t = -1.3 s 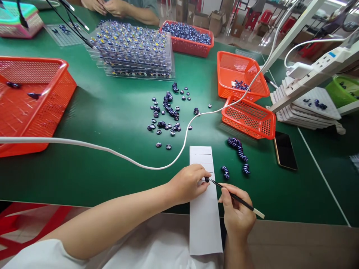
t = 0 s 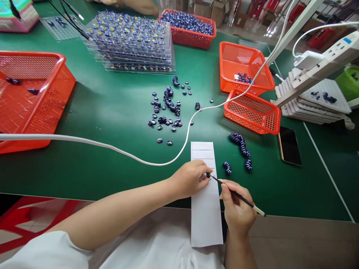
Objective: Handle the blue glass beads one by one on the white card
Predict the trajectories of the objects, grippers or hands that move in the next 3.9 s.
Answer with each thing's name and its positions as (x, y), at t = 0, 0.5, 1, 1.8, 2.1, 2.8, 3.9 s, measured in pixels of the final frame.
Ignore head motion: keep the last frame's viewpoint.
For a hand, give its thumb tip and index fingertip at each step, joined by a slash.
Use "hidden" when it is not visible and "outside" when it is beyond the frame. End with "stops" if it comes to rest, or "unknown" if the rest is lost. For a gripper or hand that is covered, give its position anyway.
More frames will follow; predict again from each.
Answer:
black tweezers with pale end: (237, 195) (237, 194) (236, 194) (234, 197) (240, 193) (234, 191) (261, 199)
blue glass bead: (208, 175) (208, 175) (208, 175) (208, 174) (206, 173) (207, 174) (178, 123)
left hand: (208, 177)/(212, 174) (207, 177)/(213, 173) (207, 177)/(213, 174) (205, 176)/(213, 173) (204, 176)/(213, 172) (205, 176)/(212, 173) (179, 142)/(187, 130)
right hand: (223, 188)/(226, 186) (223, 187)/(226, 185) (222, 187)/(225, 184) (221, 190)/(222, 186) (226, 187)/(227, 183) (221, 185)/(221, 182) (253, 190)/(250, 187)

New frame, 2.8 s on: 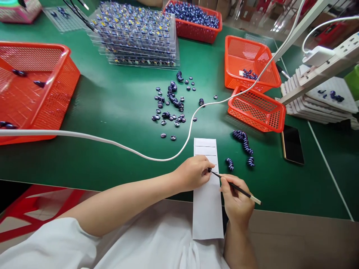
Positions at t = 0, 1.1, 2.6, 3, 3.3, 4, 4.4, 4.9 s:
black tweezers with pale end: (236, 187) (262, 194) (262, 195) (260, 195) (236, 189) (224, 183) stops
blue glass bead: (209, 170) (183, 119) hidden hidden hidden hidden hidden hidden
blue glass bead: hidden hidden (223, 164) (216, 156) (194, 158) (192, 173) stops
left hand: (207, 171)/(215, 169) (183, 137)/(191, 126) (219, 166)/(222, 164) (214, 161)/(220, 158) (195, 161)/(203, 158) (195, 175)/(194, 177) stops
right hand: (223, 180)/(224, 178) (255, 186)/(252, 183) (253, 184)/(254, 183) (250, 186)/(250, 184) (225, 184)/(225, 181) (211, 179)/(213, 180) stops

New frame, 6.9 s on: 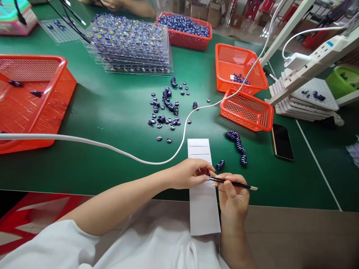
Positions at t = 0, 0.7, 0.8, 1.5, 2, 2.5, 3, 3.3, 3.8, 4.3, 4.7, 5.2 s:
black tweezers with pale end: (233, 183) (240, 185) (240, 184) (238, 184) (237, 185) (231, 194) (239, 192) (234, 190) (232, 187) (230, 188) (254, 192) (255, 188)
blue glass bead: (206, 173) (208, 171) (208, 170) (208, 171) (207, 171) (207, 171) (207, 171) (206, 172) (206, 172) (205, 172) (174, 127) hidden
left hand: (208, 177)/(216, 175) (209, 177)/(212, 170) (209, 176)/(211, 170) (208, 176)/(211, 170) (208, 176)/(211, 171) (208, 175)/(211, 170) (207, 175)/(211, 171) (206, 175)/(211, 171) (206, 175)/(211, 171) (206, 178)/(211, 172) (177, 142)/(184, 134) (213, 170)/(219, 173)
right hand: (227, 182)/(229, 180) (229, 177)/(230, 178) (228, 178)/(228, 178) (225, 177)/(226, 177) (224, 177)/(224, 177) (218, 186)/(219, 184) (222, 183)/(223, 180) (221, 183)/(221, 180) (220, 182)/(220, 180) (221, 181)/(220, 178) (240, 182)/(239, 180) (246, 179)/(245, 178)

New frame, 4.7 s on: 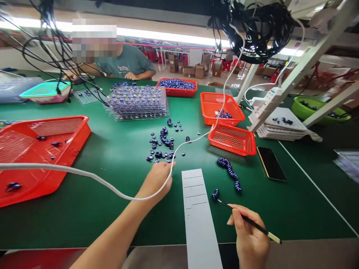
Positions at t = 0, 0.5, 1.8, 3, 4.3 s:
black tweezers with pale end: (250, 221) (251, 217) (215, 214) (235, 214) (236, 214)
blue glass bead: hidden (217, 194) hidden (194, 205) (202, 201)
left hand: (172, 175)/(179, 167) (209, 201)/(216, 204) (179, 217)/(189, 215) (195, 208)/(197, 205) (203, 204)/(207, 198)
right hand: (234, 211)/(235, 210) (241, 207)/(241, 206) (202, 212)/(204, 214) (224, 207)/(226, 208) (225, 207)/(228, 209)

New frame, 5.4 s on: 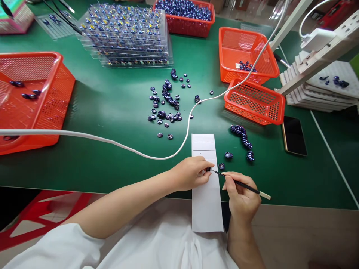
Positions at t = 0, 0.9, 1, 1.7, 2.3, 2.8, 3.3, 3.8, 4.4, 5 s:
black tweezers with pale end: (242, 184) (238, 184) (238, 183) (237, 183) (236, 183) (238, 187) (234, 182) (235, 181) (256, 187) (262, 188)
blue glass bead: (208, 169) (208, 170) (208, 169) (208, 170) (208, 169) (206, 166) (207, 168) (207, 167) (184, 152) (161, 137)
left hand: (209, 172)/(215, 168) (209, 172)/(216, 168) (209, 173)/(215, 168) (208, 175)/(214, 168) (208, 173)/(214, 169) (207, 170)/(213, 164) (207, 171)/(214, 167) (208, 172)/(214, 167) (175, 136)/(179, 122) (222, 167)/(222, 166)
right hand: (228, 178)/(230, 178) (225, 177)/(225, 176) (225, 178)/(225, 177) (224, 178)/(224, 176) (223, 180)/(223, 178) (224, 181)/(225, 177) (223, 177)/(221, 175) (224, 177)/(222, 174) (244, 178)/(243, 175) (252, 180)/(253, 179)

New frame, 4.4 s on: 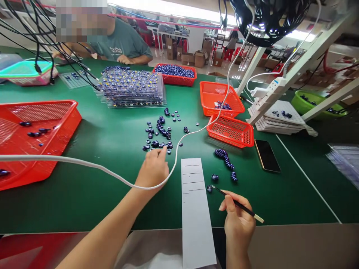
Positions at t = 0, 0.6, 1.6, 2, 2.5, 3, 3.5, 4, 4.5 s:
black tweezers with pale end: (240, 205) (244, 205) (220, 198) (213, 194) (213, 194) (211, 194) (232, 198) (230, 202) (219, 203)
blue glass bead: (174, 177) (153, 164) stops
blue glass bead: hidden hidden (177, 184) (182, 186) (182, 187) (182, 187) (188, 188) (199, 194) (198, 192)
left hand: (167, 163)/(170, 150) (211, 189)/(210, 188) (179, 186)/(183, 182) (179, 190)/(190, 194) (178, 192)/(190, 194) (179, 191)/(190, 194) (189, 193)/(190, 187) (199, 198)/(203, 193) (201, 197)/(200, 190)
right hand: (228, 197)/(227, 194) (235, 198)/(237, 198) (210, 195)/(210, 193) (201, 191)/(204, 192) (201, 192)/(204, 194) (200, 192)/(203, 194) (220, 193)/(221, 194) (222, 201)/(223, 199) (212, 205)/(213, 201)

